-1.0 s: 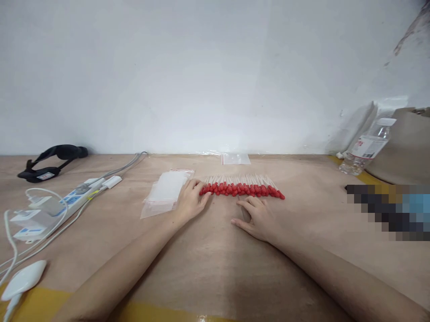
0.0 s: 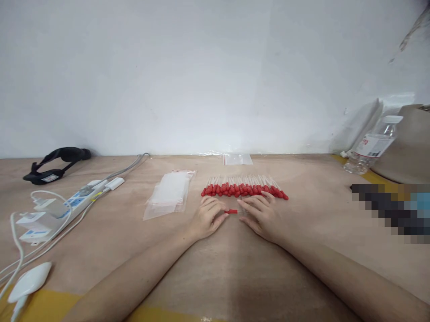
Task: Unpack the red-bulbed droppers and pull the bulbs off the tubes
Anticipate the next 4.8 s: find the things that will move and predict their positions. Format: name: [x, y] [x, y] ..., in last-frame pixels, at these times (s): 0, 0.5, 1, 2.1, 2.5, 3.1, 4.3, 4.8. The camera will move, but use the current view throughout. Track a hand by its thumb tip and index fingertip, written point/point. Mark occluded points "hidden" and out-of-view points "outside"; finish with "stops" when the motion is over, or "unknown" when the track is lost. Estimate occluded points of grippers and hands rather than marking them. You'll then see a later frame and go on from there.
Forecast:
red rubber bulb: [232, 212] [234, 213] [235, 213] [231, 222] [205, 196] [203, 203] stops
clear dropper tube: [242, 212] [241, 213] [241, 214] [240, 223] [248, 199] [243, 208] hidden hidden
red rubber bulb: hidden hidden hidden hidden hidden hidden [206, 183] [231, 210]
clear dropper tube: hidden hidden hidden hidden hidden hidden [212, 176] [244, 210]
left hand: [227, 214]/[229, 212] [238, 220]/[240, 208] [236, 215]/[236, 213] [233, 224]/[231, 225] [209, 195]/[209, 198] [203, 192]/[202, 196] [205, 182]/[203, 179] [227, 213]/[226, 210]
right hand: [243, 216]/[238, 203] [243, 214]/[238, 211] [242, 216]/[238, 214] [253, 226]/[239, 224] [260, 206]/[251, 198] [244, 213]/[242, 208] [232, 216]/[232, 208] [249, 217]/[246, 202]

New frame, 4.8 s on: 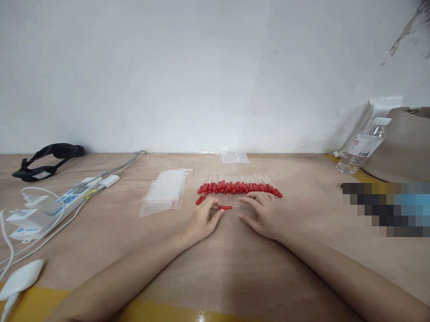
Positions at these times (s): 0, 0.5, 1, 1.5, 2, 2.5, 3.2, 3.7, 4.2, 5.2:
red rubber bulb: [226, 207] [230, 214] [229, 217] [230, 220] [229, 225] [229, 229] [194, 193] [192, 200] hidden hidden
clear dropper tube: [239, 207] [237, 214] [235, 217] [235, 221] [235, 225] [236, 229] [244, 203] [237, 205] stops
left hand: [223, 211]/[221, 208] [233, 220]/[235, 211] [230, 217]/[232, 217] [230, 221]/[230, 224] [229, 226]/[229, 229] [230, 230]/[230, 235] [198, 193]/[202, 188] [200, 196]/[198, 191] [198, 196]/[198, 194] [197, 186]/[197, 187]
right hand: [243, 214]/[241, 200] [239, 215]/[234, 214] [240, 217]/[237, 220] [243, 221]/[236, 220] [247, 227]/[237, 227] [248, 230]/[239, 229] [252, 207]/[246, 203] [238, 210]/[237, 209] [231, 216]/[234, 208] [243, 204]/[242, 199]

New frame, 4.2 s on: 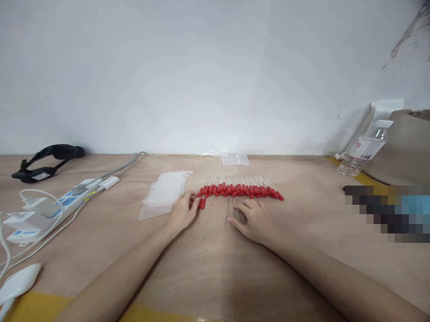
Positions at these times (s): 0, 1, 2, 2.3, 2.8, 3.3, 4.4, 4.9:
red rubber bulb: hidden [203, 187] [231, 214] [232, 214] [230, 215] [229, 218] [192, 196] [216, 201]
clear dropper tube: hidden [212, 178] [239, 213] [238, 215] [236, 216] [236, 219] [245, 205] [241, 207]
left hand: [199, 199]/[198, 197] [198, 188]/[197, 189] [234, 219]/[236, 211] [233, 216]/[235, 213] [232, 217]/[229, 219] [229, 218]/[226, 223] [193, 197]/[193, 191] [196, 195]/[195, 195]
right hand: [231, 219]/[235, 211] [244, 207]/[243, 202] [240, 215]/[237, 213] [238, 218]/[236, 216] [239, 218]/[238, 221] [246, 222]/[237, 224] [253, 209]/[247, 206] [243, 209]/[241, 206]

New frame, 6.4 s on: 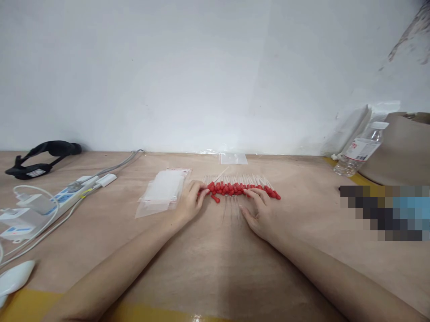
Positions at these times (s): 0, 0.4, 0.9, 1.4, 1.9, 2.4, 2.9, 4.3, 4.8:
red rubber bulb: [216, 199] [204, 196] [195, 194] [188, 192] [184, 194] stops
red rubber bulb: [210, 186] [227, 208] [230, 203] [230, 204] [228, 211] [228, 212] [227, 215] hidden hidden
clear dropper tube: [222, 174] [237, 210] [242, 206] [241, 206] [236, 212] [235, 212] [235, 215] [239, 207] hidden
left hand: [206, 190]/[207, 191] [220, 210]/[224, 205] [202, 194]/[207, 193] [185, 195]/[192, 193] [233, 214]/[232, 210] [231, 213]/[228, 214] [229, 215]/[226, 219] [205, 188]/[198, 190] [202, 186]/[199, 188]
right hand: [245, 206]/[244, 191] [243, 211]/[237, 207] [246, 207]/[244, 207] [245, 208]/[243, 208] [241, 213]/[238, 213] [239, 213]/[237, 213] [247, 213]/[239, 214] [237, 215]/[240, 209] [241, 217]/[243, 207]

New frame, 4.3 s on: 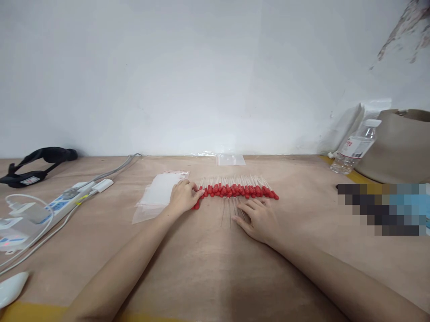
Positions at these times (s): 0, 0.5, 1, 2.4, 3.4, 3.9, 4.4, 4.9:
red rubber bulb: [200, 189] [199, 184] [227, 218] [185, 186] hidden hidden hidden hidden
clear dropper tube: [203, 181] [203, 173] [239, 218] [244, 203] [239, 207] hidden hidden hidden
red rubber bulb: hidden hidden hidden hidden [196, 196] [209, 197] [224, 216] [226, 223]
clear dropper tube: hidden hidden hidden hidden [199, 185] [216, 184] [235, 217] [232, 225]
left hand: [203, 190]/[197, 193] [199, 189]/[196, 191] [220, 221]/[224, 218] [183, 188]/[188, 180] [199, 198]/[194, 200] [206, 203]/[204, 203] [220, 221]/[222, 217] [227, 224]/[225, 228]
right hand: [236, 216]/[239, 210] [239, 219]/[241, 209] [242, 219]/[236, 209] [250, 207]/[247, 208] [240, 215]/[241, 207] [256, 202]/[253, 197] [240, 218]/[234, 213] [236, 223]/[236, 226]

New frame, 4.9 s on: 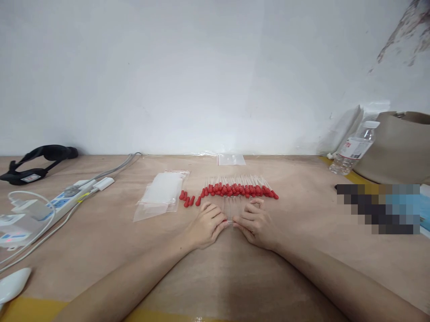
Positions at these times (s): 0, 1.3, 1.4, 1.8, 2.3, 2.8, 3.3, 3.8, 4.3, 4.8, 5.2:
red rubber bulb: [226, 222] [186, 197] [186, 197] hidden hidden hidden hidden hidden hidden hidden hidden
clear dropper tube: [232, 224] [241, 206] [239, 206] hidden hidden hidden hidden hidden hidden hidden hidden
red rubber bulb: [202, 193] [202, 193] [202, 193] [202, 191] [201, 186] [224, 211] [226, 216] [225, 219] [222, 218] [175, 189] hidden
clear dropper tube: hidden hidden hidden [206, 181] [206, 178] [235, 212] [232, 216] [232, 219] [240, 219] [247, 202] [242, 208]
left hand: [227, 222]/[225, 226] [194, 196]/[188, 198] [194, 195]/[189, 197] [204, 191]/[199, 194] [199, 185]/[196, 187] [220, 211]/[218, 214] [227, 216]/[226, 217] [226, 217]/[223, 222] [221, 216]/[219, 222] [177, 186]/[178, 179] [193, 186]/[191, 188]
right hand: [236, 222]/[236, 224] [245, 206]/[243, 207] [242, 208]/[241, 208] [237, 215]/[239, 207] [249, 202]/[248, 201] [240, 213]/[235, 207] [235, 217]/[235, 218] [239, 220]/[235, 219] [251, 216]/[240, 216] [253, 208]/[249, 207] [243, 215]/[245, 211]

